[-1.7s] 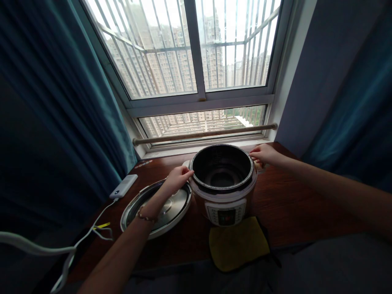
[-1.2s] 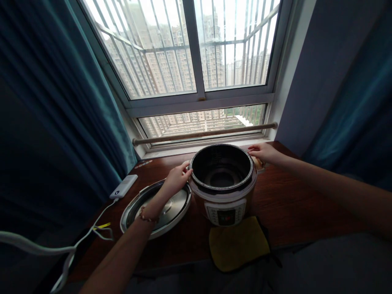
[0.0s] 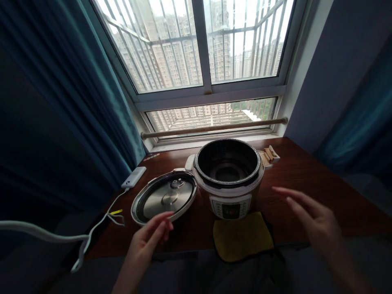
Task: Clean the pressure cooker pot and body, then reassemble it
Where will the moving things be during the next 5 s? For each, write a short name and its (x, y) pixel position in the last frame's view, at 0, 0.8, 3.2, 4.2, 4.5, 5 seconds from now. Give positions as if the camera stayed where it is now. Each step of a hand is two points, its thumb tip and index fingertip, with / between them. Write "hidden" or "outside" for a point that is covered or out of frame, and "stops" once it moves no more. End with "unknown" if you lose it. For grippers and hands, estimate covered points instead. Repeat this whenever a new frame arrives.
round pressure cooker lid: (164, 198) (164, 198) (151, 136) (226, 158) (229, 160) (229, 160)
left hand: (168, 221)/(174, 213) (225, 246)/(230, 229) (128, 128)/(131, 130) (227, 142)/(222, 134) (233, 145)/(229, 138) (235, 145)/(233, 138)
right hand: (283, 199)/(274, 188) (239, 239)/(246, 221) (193, 169)/(177, 190) (252, 179)/(260, 158) unknown

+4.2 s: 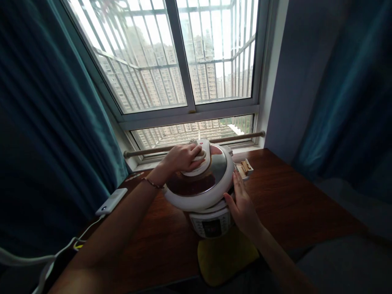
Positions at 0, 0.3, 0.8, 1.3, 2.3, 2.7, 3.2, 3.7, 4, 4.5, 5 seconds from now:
round pressure cooker lid: (200, 176) (205, 177) (206, 177) (208, 176) (208, 178) (208, 178) (208, 179) (208, 179) stops
left hand: (203, 160)/(199, 152) (209, 162)/(207, 156) (212, 162)/(210, 155) (217, 161)/(211, 155) (217, 162)/(215, 158) (217, 163)/(216, 157) (217, 161)/(214, 159) (220, 158)/(211, 156) (221, 158)/(212, 154) (169, 175)/(172, 172) (170, 179)/(173, 173)

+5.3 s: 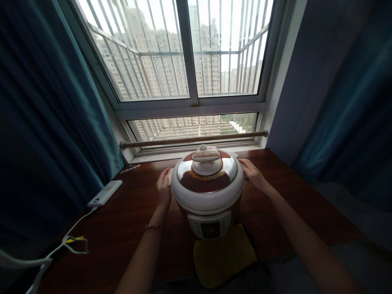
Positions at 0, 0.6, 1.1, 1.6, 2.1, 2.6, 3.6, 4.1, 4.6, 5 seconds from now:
pressure cooker body: (208, 215) (208, 215) (208, 215) (208, 215) (208, 215) (208, 215) (213, 211) (224, 202) (227, 188) (231, 178)
round pressure cooker lid: (207, 176) (207, 176) (207, 176) (207, 176) (207, 176) (207, 176) (209, 174) (222, 168) (224, 159) (229, 153)
yellow cleaning cloth: (224, 257) (224, 257) (227, 256) (275, 243) (286, 221) (296, 222) (290, 217) stops
left hand: (168, 175)/(171, 169) (191, 257)/(195, 240) (203, 261)/(205, 246) (264, 285)/(265, 253) (272, 270)/(270, 239) (220, 272)/(225, 254) (170, 167)/(178, 170) (184, 176)/(189, 176) (190, 163)/(196, 163) (198, 150)/(203, 151)
right hand: (243, 166)/(236, 160) (249, 231)/(247, 220) (250, 232)/(250, 232) (282, 224)/(288, 216) (275, 217)/(285, 210) (286, 217)/(294, 211) (249, 155)/(241, 157) (246, 142)/(239, 148) (249, 139)/(243, 144) (258, 139)/(252, 142)

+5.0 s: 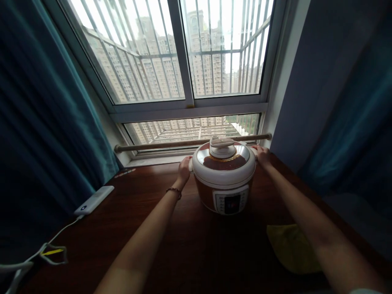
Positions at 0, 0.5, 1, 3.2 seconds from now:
pressure cooker body: (225, 190) (241, 193) (247, 190) (279, 189)
round pressure cooker lid: (224, 160) (243, 161) (250, 159) (285, 157)
left hand: (188, 157)/(194, 158) (217, 144)/(223, 147) (218, 147)/(224, 149) (227, 179)/(228, 174)
right hand: (258, 144)/(251, 147) (288, 167)/(282, 166) (288, 158)/(283, 154) (348, 187)/(354, 184)

